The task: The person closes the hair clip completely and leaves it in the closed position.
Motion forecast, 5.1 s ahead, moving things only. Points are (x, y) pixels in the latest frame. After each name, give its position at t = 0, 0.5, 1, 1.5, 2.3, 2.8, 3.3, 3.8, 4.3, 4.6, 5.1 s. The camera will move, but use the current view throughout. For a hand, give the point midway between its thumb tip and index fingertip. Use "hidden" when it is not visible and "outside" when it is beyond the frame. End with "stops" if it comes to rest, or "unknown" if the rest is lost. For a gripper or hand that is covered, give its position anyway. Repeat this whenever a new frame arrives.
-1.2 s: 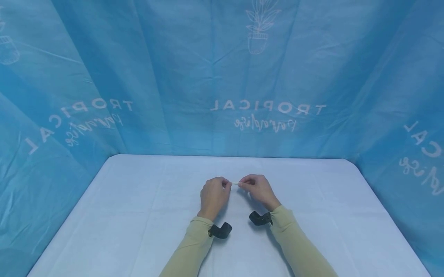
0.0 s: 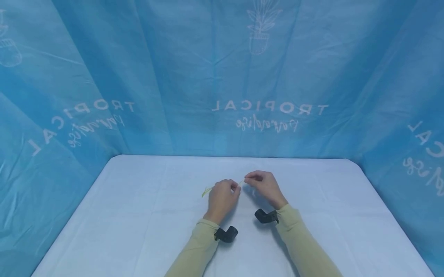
pale yellow snap hair clip: (242, 183) (246, 183) (248, 183) (252, 185) (255, 186) (256, 187) (256, 188) hidden hidden hidden (256, 187)
left hand: (239, 187) (245, 188) (248, 189) (253, 190) (257, 194) (257, 194) (256, 194) (246, 192) (231, 192) (227, 192) (224, 195)
right hand: (246, 179) (248, 175) (250, 176) (254, 178) (257, 181) (258, 182) (258, 180) (250, 179) (240, 181) (234, 183) (228, 184)

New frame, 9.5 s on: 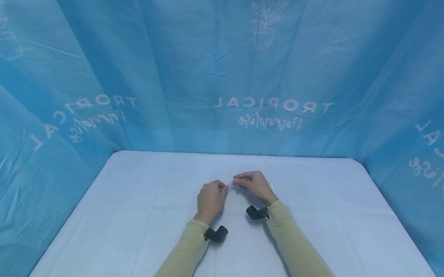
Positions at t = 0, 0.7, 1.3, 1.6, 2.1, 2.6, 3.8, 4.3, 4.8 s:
pink snap hair clip: (230, 185) (229, 184) (231, 185) (231, 186) (231, 187) (232, 184) (244, 183) (247, 185) (248, 187)
left hand: (227, 188) (225, 187) (227, 188) (227, 189) (227, 190) (229, 188) (244, 189) (248, 192) (248, 193)
right hand: (235, 179) (235, 182) (236, 183) (237, 184) (236, 185) (236, 181) (247, 176) (249, 179) (250, 180)

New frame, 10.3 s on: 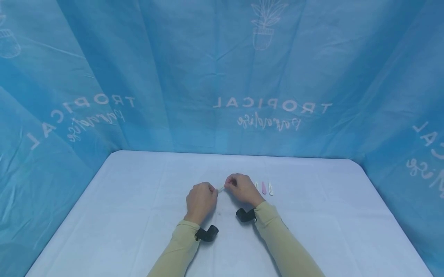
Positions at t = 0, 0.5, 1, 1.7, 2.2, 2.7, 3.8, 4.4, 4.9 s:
pale yellow snap hair clip: (221, 189) (222, 188) (222, 188) (222, 186) (223, 185) (225, 185) (234, 183) (237, 183) (238, 184)
left hand: (216, 191) (216, 191) (216, 191) (217, 191) (220, 190) (222, 190) (235, 190) (238, 190) (240, 191)
right hand: (227, 185) (227, 185) (228, 184) (228, 183) (228, 181) (230, 180) (236, 176) (238, 176) (240, 177)

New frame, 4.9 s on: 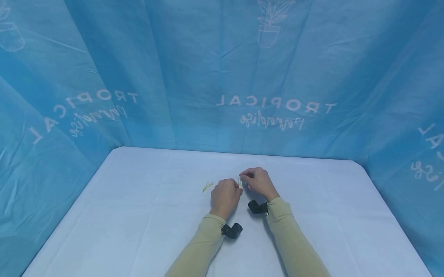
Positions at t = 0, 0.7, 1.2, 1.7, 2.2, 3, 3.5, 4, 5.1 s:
left hand: (241, 190) (242, 190) (242, 191) (241, 191) (231, 187) (208, 185) (201, 186) (201, 190) (203, 193)
right hand: (242, 176) (243, 178) (242, 179) (242, 178) (239, 177) (226, 177) (216, 180) (214, 182) (213, 184)

